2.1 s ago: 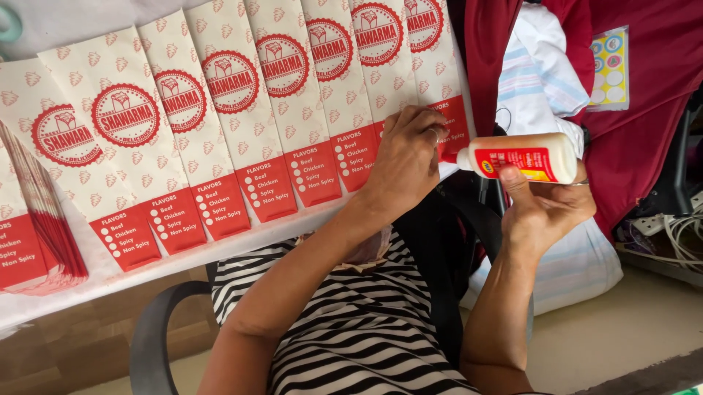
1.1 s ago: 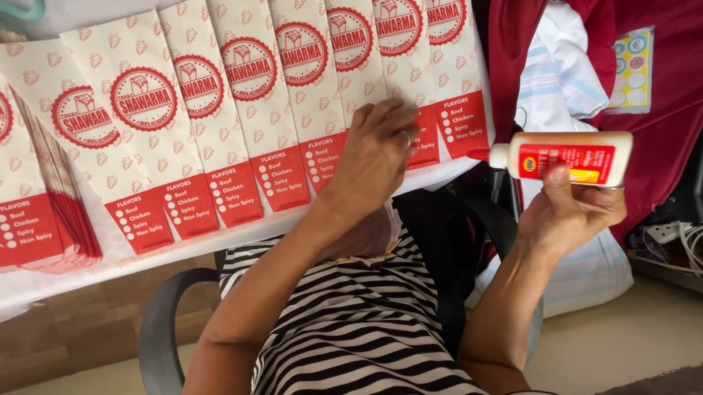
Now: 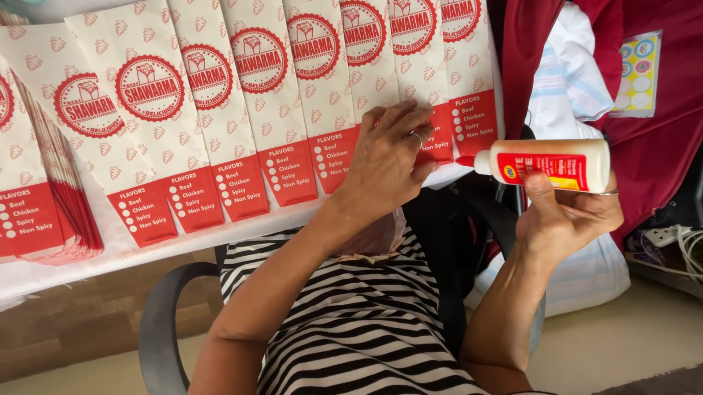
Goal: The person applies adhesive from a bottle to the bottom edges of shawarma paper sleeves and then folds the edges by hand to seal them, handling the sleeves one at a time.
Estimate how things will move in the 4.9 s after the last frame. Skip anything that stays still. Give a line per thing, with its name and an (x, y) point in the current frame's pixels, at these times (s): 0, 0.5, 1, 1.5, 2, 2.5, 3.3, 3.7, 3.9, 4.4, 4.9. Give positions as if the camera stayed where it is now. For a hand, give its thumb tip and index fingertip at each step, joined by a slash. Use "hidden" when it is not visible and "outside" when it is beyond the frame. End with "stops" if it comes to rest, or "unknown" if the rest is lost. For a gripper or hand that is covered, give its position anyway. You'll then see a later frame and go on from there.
white glue bottle with red label: (543, 165) (508, 162) (513, 161) (492, 163) (443, 168) (448, 169) (470, 167) (410, 172) (378, 178) (413, 174) (441, 172)
left hand: (431, 163)/(426, 134) (399, 152)/(429, 130) (401, 148)/(428, 129) (379, 173)/(378, 157) (385, 190)/(379, 158) (370, 158)/(380, 155) (337, 159)/(344, 160) (335, 202)/(332, 173) (336, 203)/(331, 173) (331, 180)/(332, 172) (318, 172)/(328, 167)
right hand: (532, 173)/(559, 174) (500, 170)/(528, 163) (504, 167)/(532, 158) (487, 170)/(509, 169) (432, 185)/(465, 160) (437, 179)/(469, 162) (464, 176)/(483, 169) (402, 191)/(428, 164) (375, 195)/(402, 165) (407, 193)/(438, 166) (433, 180)/(459, 160)

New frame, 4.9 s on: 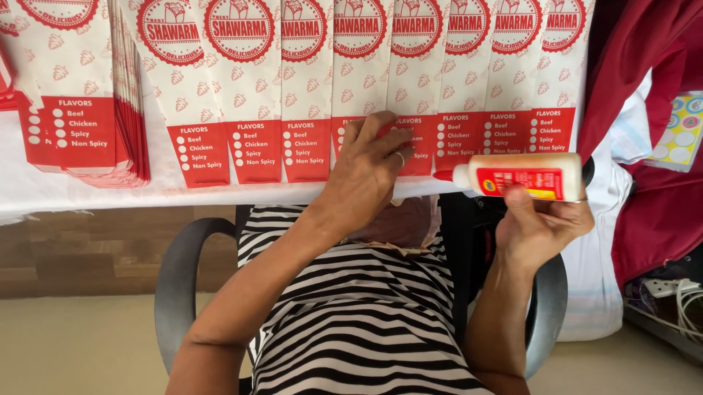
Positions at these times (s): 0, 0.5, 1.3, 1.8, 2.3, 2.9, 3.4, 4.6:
white glue bottle with red label: (518, 177) (458, 169) (459, 170) (426, 167) (413, 161) (365, 160) (359, 164) (277, 157)
left hand: (394, 151)/(407, 148) (353, 166)/(353, 155) (354, 172)/(350, 158) (341, 154)/(350, 159) (300, 173)/(297, 165) (300, 190)/(295, 163) (292, 172)/(296, 164) (243, 200)/(230, 169)
right hand: (511, 183)/(539, 169) (450, 181)/(484, 164) (447, 183)/(481, 158) (417, 182)/(452, 156) (404, 179)/(441, 148) (355, 179)/(383, 148) (352, 179)/(379, 153) (280, 178)/(302, 144)

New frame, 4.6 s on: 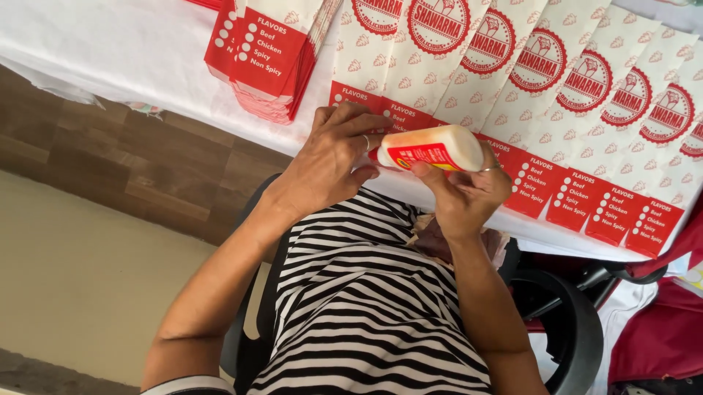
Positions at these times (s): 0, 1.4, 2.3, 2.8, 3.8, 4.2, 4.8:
white glue bottle with red label: (428, 149) (474, 167) (493, 169) (404, 137) (383, 132) (444, 140) outside
left hand: (379, 175)/(386, 143) (380, 158)/(385, 147) (344, 125)/(362, 123) (331, 153)/(332, 135) (324, 137)/(338, 126) (320, 136)/(341, 127) (347, 122)/(368, 106)
right hand: (423, 170)/(457, 147) (467, 179)/(505, 158) (487, 174)/(510, 175) (391, 155)/(422, 131) (373, 151)/(404, 131) (438, 152)/(465, 134) outside

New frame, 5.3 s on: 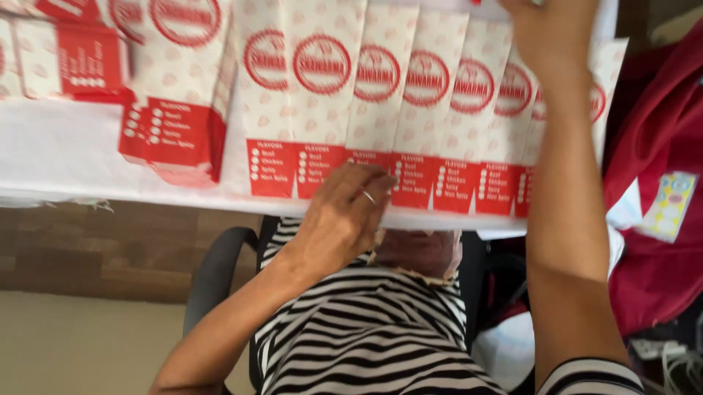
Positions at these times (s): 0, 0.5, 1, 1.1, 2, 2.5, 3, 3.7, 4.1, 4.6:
red and white shawarma paper sleeve: (600, 121) (600, 121) (600, 121) (600, 121) outside outside (693, 163) (664, 162) (662, 161) (644, 159)
left hand: (382, 196)/(391, 183) (411, 240)/(410, 245) (408, 254)/(415, 255) (439, 259)/(433, 261) (575, 217)/(576, 206) (571, 221)/(570, 207) (571, 218)/(572, 206) (567, 204)/(562, 206) (564, 200)/(568, 208) (552, 199)/(582, 192)

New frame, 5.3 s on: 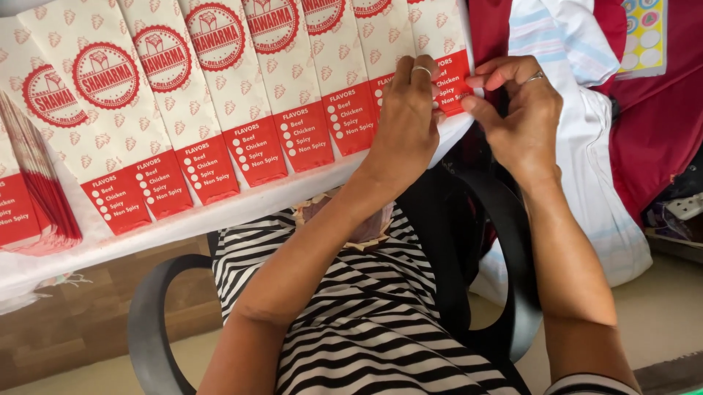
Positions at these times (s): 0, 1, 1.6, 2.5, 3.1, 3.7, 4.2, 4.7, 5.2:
left hand: (427, 106)/(438, 80) (391, 144)/(392, 117) (391, 141)/(390, 133) (374, 131)/(382, 127) (385, 132)/(387, 119) (358, 157)/(357, 140) (347, 162)/(345, 152) (342, 149)/(338, 151) (343, 151)/(336, 141)
right hand: (458, 97)/(490, 86) (409, 135)/(408, 117) (416, 130)/(418, 127) (413, 114)/(426, 110) (405, 118)/(419, 108) (399, 127)/(389, 120) (363, 155)/(361, 147) (363, 139)/(369, 141) (359, 138)/(372, 130)

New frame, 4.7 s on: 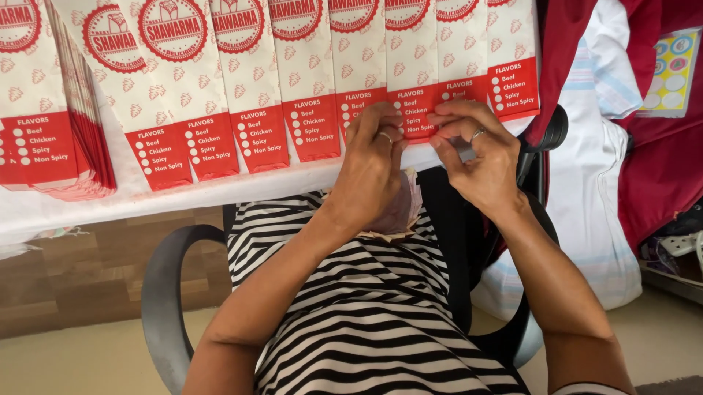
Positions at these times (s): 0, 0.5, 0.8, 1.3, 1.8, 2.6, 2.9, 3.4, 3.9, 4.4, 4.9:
left hand: (404, 138)/(397, 139) (398, 141)/(397, 129) (418, 135)/(403, 123) (398, 139)/(401, 130) (407, 132)/(402, 122) (353, 160)/(355, 148) (353, 161)/(354, 155) (354, 149)/(349, 151) (349, 148)/(348, 139) (352, 149)/(351, 139) (364, 145)/(353, 140)
right hand: (430, 131)/(436, 133) (423, 130)/(440, 123) (426, 127)/(438, 122) (417, 130)/(437, 121) (428, 127)/(431, 122) (373, 156)/(376, 145) (374, 153)/(376, 150) (374, 141)/(386, 141) (376, 141)/(383, 128) stops

